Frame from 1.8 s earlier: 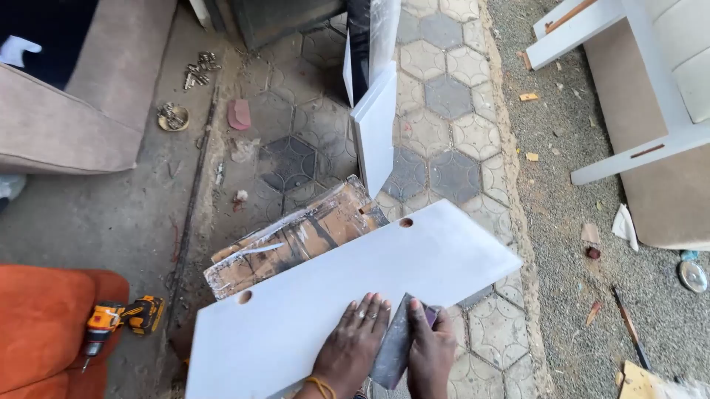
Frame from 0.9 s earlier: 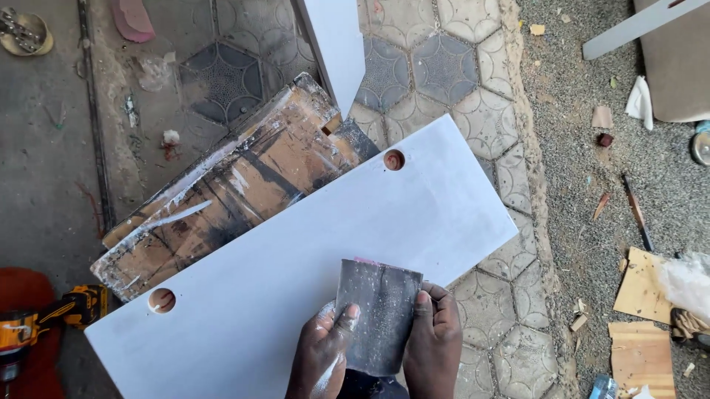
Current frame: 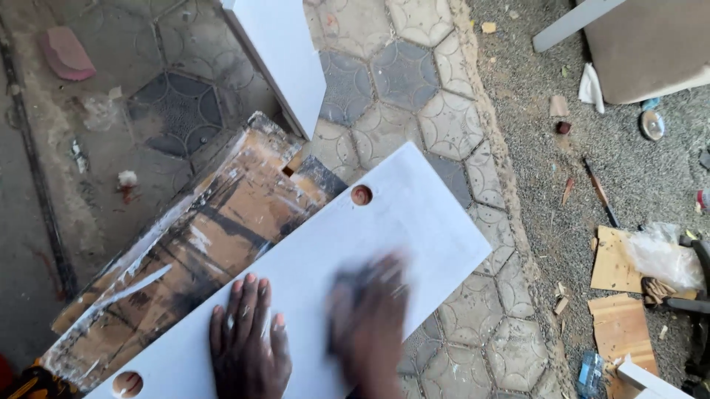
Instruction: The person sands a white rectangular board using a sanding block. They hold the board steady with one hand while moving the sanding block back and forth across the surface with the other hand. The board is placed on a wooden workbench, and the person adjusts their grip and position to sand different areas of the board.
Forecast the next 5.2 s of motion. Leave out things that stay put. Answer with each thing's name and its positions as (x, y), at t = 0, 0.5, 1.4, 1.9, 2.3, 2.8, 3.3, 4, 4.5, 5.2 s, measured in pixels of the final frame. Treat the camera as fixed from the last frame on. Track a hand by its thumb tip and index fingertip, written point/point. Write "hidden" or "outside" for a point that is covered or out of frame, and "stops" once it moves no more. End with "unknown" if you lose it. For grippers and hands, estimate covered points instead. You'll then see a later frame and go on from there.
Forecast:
white rectangular board with hinge holes: (286, 316) (288, 309) (295, 317) (301, 310) (294, 311) (292, 307) (289, 307) (283, 314) (277, 335) (244, 345)
dark grey sandpaper pad: (364, 308) (364, 299) (323, 279) (398, 166) (380, 226) (374, 297) (454, 232) (427, 243) (396, 204) (348, 231)
left hand: (279, 316)/(264, 282) (294, 320)/(266, 283) (290, 330)/(262, 294) (291, 322)/(262, 290) (276, 318)/(261, 286) (286, 315)/(262, 287) (289, 317)/(263, 287) (281, 317)/(259, 286) (250, 336)/(231, 300) outside/(144, 358)
right hand: (339, 293)/(376, 262) (342, 306)/(347, 274) (296, 295)/(305, 247) (375, 152)/(406, 125) (365, 215)/(400, 191) (357, 297)/(378, 264) (446, 222)/(487, 216) (407, 238)/(451, 212) (378, 192)/(412, 173) (323, 217)/(358, 189)

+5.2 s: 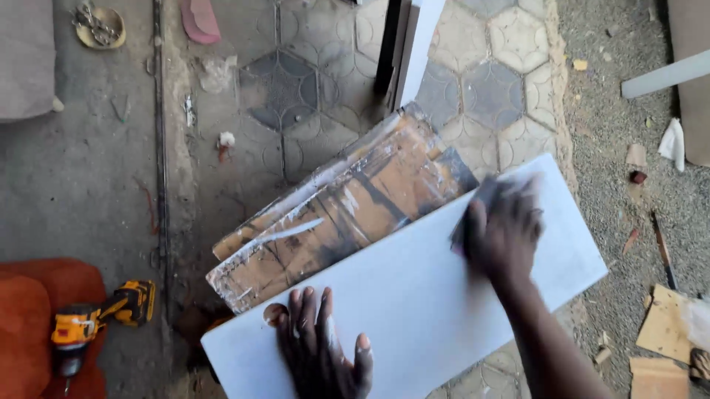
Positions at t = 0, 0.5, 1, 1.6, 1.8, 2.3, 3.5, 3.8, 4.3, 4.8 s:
white rectangular board with hinge holes: (410, 301) (413, 300) (418, 298) (429, 299) (431, 295) (431, 312) (378, 347) (403, 317) (412, 311) (374, 331)
dark grey sandpaper pad: (491, 222) (394, 286) (479, 292) (509, 300) (462, 332) (383, 307) outside (219, 329) (284, 365) (317, 347)
left hand: (363, 338)/(326, 292) (373, 329)/(333, 291) (384, 318)/(334, 290) (379, 315)/(341, 290) (374, 316)/(341, 288) (337, 333)/(310, 307) (219, 390)/(240, 366) outside outside outside/(225, 384)
right hand: (475, 204)/(505, 185) (383, 294)/(393, 260) (457, 289)/(474, 253) (495, 282)/(510, 252) (435, 340)/(435, 295) (347, 317)/(361, 266) outside/(266, 375) (177, 339)/(205, 280) (264, 383)/(254, 338) (291, 357)/(295, 302)

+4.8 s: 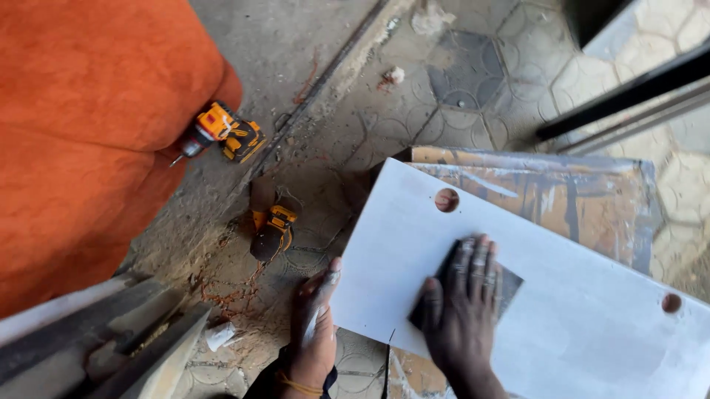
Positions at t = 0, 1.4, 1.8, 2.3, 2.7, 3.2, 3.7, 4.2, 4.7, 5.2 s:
white rectangular board with hinge holes: (538, 316) (447, 328) (453, 308) (460, 275) (465, 280) (469, 279) (497, 279) (535, 283) (548, 297) (524, 312)
dark grey sandpaper pad: (466, 290) (390, 317) (452, 322) (398, 183) (389, 187) (389, 322) (401, 251) (422, 200) (413, 228) (444, 298)
left hand: (331, 272)/(341, 259) (319, 309)/(332, 282) (338, 300)/(333, 276) (324, 228)/(360, 258) (290, 226)/(361, 225) (290, 231)/(362, 227) (328, 239)/(350, 248) (359, 232)/(352, 248) (359, 250)/(358, 251) (286, 302)/(322, 290)
right hand: (433, 281)/(468, 242) (368, 333)/(365, 281) (426, 331)/(445, 285) (373, 183)/(405, 138) (356, 185)/(382, 141) (359, 344)/(378, 297) (367, 256)/(401, 213) (388, 203)/(427, 157) (371, 239)/(409, 190) (413, 287)/(457, 254)

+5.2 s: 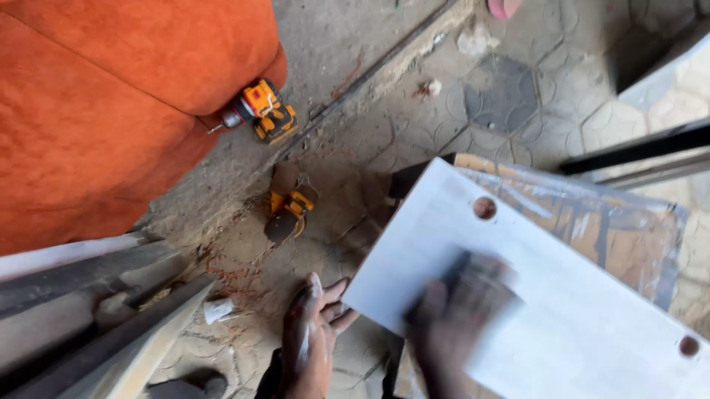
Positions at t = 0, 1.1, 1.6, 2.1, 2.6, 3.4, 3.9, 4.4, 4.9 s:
white rectangular board with hinge holes: (544, 327) (547, 322) (559, 333) (561, 335) (562, 328) (568, 326) (555, 327) (560, 317) (577, 331)
dark grey sandpaper pad: (464, 301) (531, 352) (484, 330) (490, 326) (491, 324) (524, 325) (581, 370) (619, 338) (644, 306)
left hand: (308, 279)/(340, 275) (358, 285)/(356, 268) (375, 259)/(385, 238) (429, 176)/(431, 151) (414, 226)/(419, 221) (413, 229)/(388, 219) (549, 294)/(539, 247) (558, 285)/(545, 243) (548, 286)/(553, 228)
right hand: (434, 286)/(483, 261) (502, 338)/(522, 325) (456, 317)/(502, 293) (465, 312)/(510, 294) (464, 313)/(509, 295) (528, 299)/(567, 301) (570, 345)/(604, 341) (612, 329)/(616, 315) (629, 282)/(692, 279)

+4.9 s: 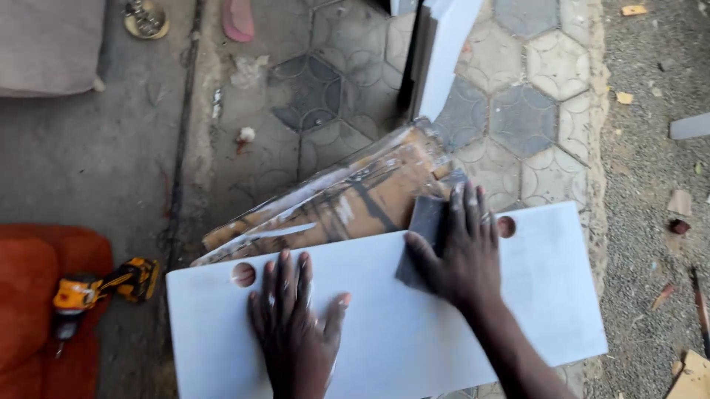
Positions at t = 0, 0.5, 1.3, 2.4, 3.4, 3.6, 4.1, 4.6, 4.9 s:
white rectangular board with hinge holes: (388, 321) (385, 321) (396, 371) (386, 342) (385, 348) (371, 353) (367, 359) (366, 348) (369, 344)
dark grey sandpaper pad: (438, 244) (396, 279) hidden (415, 365) outside (191, 326) (200, 315) (381, 319) (378, 318)
left hand: (348, 298)/(303, 256) (366, 283)/(326, 238) outside outside/(314, 388) outside outside/(220, 398) outside outside/(180, 375) outside/(292, 359)
right hand: (409, 236)/(458, 188) (354, 285)/(398, 236) outside (450, 364)/(468, 353) outside/(225, 381) (143, 309)/(178, 258) (156, 299)/(193, 248) (348, 312)/(395, 272) (343, 315)/(392, 274)

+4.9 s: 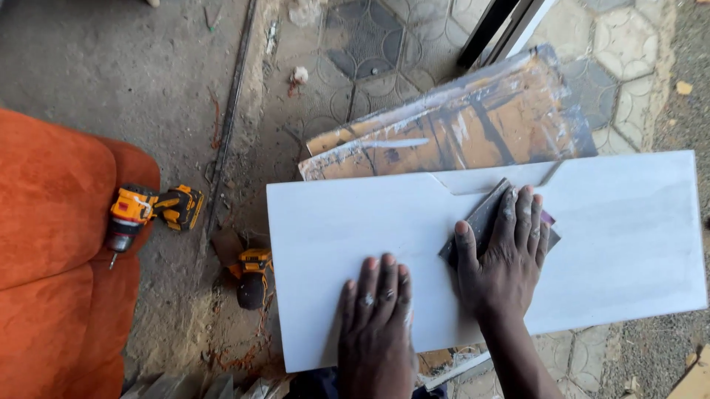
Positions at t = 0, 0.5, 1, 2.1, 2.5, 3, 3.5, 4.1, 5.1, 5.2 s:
white rectangular board with hinge holes: (488, 257) (497, 254) (500, 255) (511, 213) (528, 217) (536, 224) (533, 234) (552, 221) (513, 233) (513, 232)
dark grey sandpaper pad: (499, 233) (506, 237) (545, 259) (694, 170) (677, 185) (652, 241) (637, 272) (631, 263) (630, 194) (630, 191)
left hand: (403, 321)/(404, 265) (415, 315)/(423, 255) (442, 232)/(416, 196) (555, 207)/(528, 181) (567, 213)/(524, 182) (560, 215)/(532, 181) (553, 216)/(536, 183) (572, 210)/(543, 179) (572, 193)/(559, 160) (550, 202)/(542, 178)
right hand: (462, 226)/(514, 190) (467, 243)/(510, 197) (508, 234)/(536, 192) (654, 142)/(684, 118) (634, 138)/(699, 134) (608, 211)/(623, 198) (584, 250)/(624, 232) (590, 244)/(603, 216) (579, 178)/(622, 151) (581, 175)/(623, 148)

